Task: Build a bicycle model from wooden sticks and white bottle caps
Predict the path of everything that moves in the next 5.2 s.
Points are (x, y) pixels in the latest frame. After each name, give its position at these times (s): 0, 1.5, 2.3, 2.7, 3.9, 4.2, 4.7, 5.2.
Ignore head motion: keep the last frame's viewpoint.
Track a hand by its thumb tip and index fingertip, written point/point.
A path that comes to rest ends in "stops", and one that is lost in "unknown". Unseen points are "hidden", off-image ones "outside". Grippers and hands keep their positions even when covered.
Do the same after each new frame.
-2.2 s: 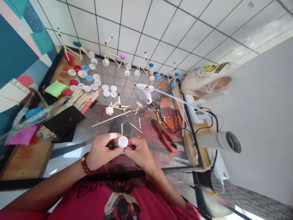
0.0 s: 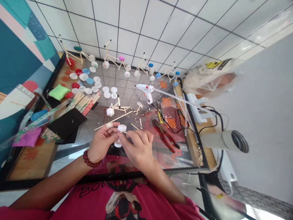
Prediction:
wooden axle with two white bottle cap wheels: (120, 136) (116, 131) (117, 133) (117, 133) (119, 134) (123, 133) (127, 131) (123, 134)
short wooden stick: hidden (124, 129) (124, 129) (125, 130) (126, 133) (132, 127) hidden hidden
short wooden stick: (135, 126) (139, 127) (122, 135) (125, 135) stops
left hand: (123, 134)/(119, 124) (120, 143)/(116, 120) (116, 142)/(118, 124) (116, 142)/(118, 125) (117, 141)/(120, 127) (122, 143)/(121, 125) (124, 133)/(123, 129) (126, 131)/(125, 131)
right hand: (124, 140)/(119, 137) (146, 130)/(144, 131) (129, 134)/(128, 134) (132, 131)/(131, 131) (134, 131)/(132, 135) (137, 130)/(134, 129) (126, 133)/(126, 138) (124, 136)/(123, 141)

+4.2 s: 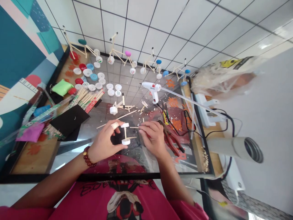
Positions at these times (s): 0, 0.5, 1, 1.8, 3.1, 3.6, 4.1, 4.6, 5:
wooden axle with two white bottle cap wheels: (125, 133) (130, 132) (126, 135) (126, 142) (117, 136) (119, 135) (119, 132) (123, 136) (126, 136)
left hand: (124, 143)/(124, 125) (127, 134)/(126, 129) (129, 132)/(128, 131) (132, 130)/(127, 132) (121, 131)/(121, 125) (117, 146)/(123, 123) (117, 143)/(118, 120) (117, 142)/(123, 132) (124, 136)/(126, 133)
right hand: (140, 131)/(138, 129) (129, 134)/(129, 138) (127, 136)/(126, 141) (125, 144)/(124, 150) (133, 131)/(133, 132) (132, 136)/(131, 134) (146, 124)/(146, 118) (125, 135)/(125, 126) (123, 140)/(125, 131)

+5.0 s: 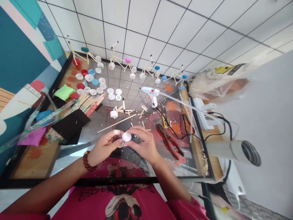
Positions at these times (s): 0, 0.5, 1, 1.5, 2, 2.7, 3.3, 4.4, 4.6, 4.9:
wooden axle with two white bottle cap wheels: (126, 139) (124, 147) (118, 139) (118, 137) (118, 138) (118, 137) (121, 137) stops
white hot glue gun: (152, 93) (152, 93) (152, 93) (161, 93) (141, 136) (137, 136) (139, 136) (140, 136) (141, 136) (145, 136)
left hand: (124, 140)/(126, 136) (125, 141)/(124, 146) (117, 133)/(119, 131) (113, 134)/(119, 127) (114, 131)/(119, 128) (114, 131)/(119, 128) (115, 131)/(119, 130) stops
right hand: (123, 144)/(126, 135) (127, 141)/(125, 137) (149, 112)/(154, 107) (158, 100)/(159, 96) (143, 142)/(139, 134) (139, 141)/(137, 138) (141, 141)/(138, 134) (142, 141)/(139, 135) (143, 141)/(140, 135) (146, 141)/(143, 135)

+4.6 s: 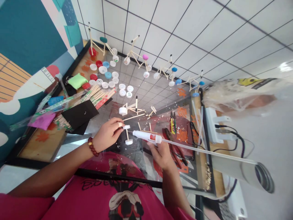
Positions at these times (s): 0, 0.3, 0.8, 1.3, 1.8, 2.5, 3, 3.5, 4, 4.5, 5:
white hot glue gun: (148, 137) (153, 138) (167, 120) (162, 109) (160, 108) stops
short wooden stick: (150, 132) (150, 132) (150, 132) (150, 132) (150, 132) (149, 131) (136, 131) stops
right hand: (149, 143)/(146, 136) (152, 143)/(149, 137) (162, 125)/(160, 122) (159, 115)/(162, 110) (156, 113)/(160, 108) (157, 132)/(153, 132) (145, 132)/(140, 132) (142, 132)/(139, 132) (141, 132)/(138, 132) (144, 136)/(146, 131) (138, 124)/(140, 128)

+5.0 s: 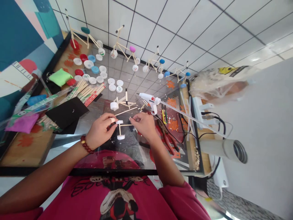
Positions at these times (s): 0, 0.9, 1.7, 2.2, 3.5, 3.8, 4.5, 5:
white hot glue gun: (151, 100) (151, 100) (151, 100) (151, 100) (150, 99) (157, 109) (140, 135) (140, 135)
right hand: (130, 118)/(132, 122) (140, 120)/(137, 120) (140, 125)/(140, 125) (129, 126)/(126, 126) (149, 104)/(148, 100) (155, 115)/(154, 112) (145, 140)/(143, 133) (144, 140)/(141, 133)

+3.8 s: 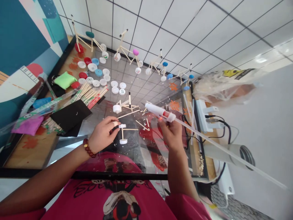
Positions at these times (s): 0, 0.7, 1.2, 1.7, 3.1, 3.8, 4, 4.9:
white hot glue gun: (160, 113) (143, 139) (142, 139) (142, 139) (153, 135) (158, 91) (156, 91) (155, 91)
right hand: (158, 119)/(157, 115) (148, 144)/(145, 137) (147, 144)/(144, 137) (147, 144)/(145, 138) (154, 141)/(155, 134) (154, 97)/(158, 91) (152, 96)/(156, 90) (145, 127)/(143, 127)

